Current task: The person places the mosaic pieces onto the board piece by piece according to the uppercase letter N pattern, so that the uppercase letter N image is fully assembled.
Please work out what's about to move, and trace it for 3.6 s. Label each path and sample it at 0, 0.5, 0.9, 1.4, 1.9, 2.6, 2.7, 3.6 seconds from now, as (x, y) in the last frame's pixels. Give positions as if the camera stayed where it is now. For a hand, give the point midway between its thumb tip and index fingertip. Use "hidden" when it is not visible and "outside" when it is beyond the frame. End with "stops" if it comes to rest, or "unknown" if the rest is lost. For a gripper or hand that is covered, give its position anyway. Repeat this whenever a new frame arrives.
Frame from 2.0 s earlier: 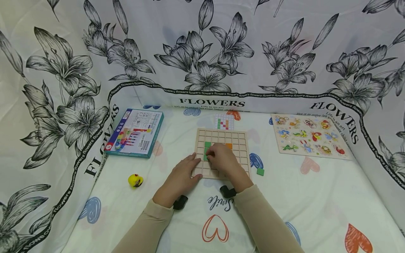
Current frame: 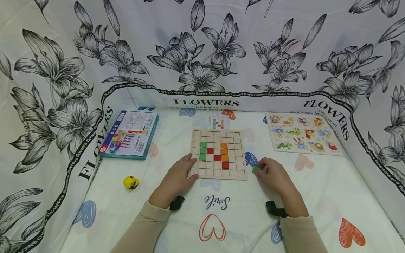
green square mosaic tile: (256, 169) (252, 168) (234, 163) (211, 157) (201, 160) (201, 164) stops
right hand: (253, 171) (248, 170) (229, 164) (206, 159) (197, 160) (197, 165) stops

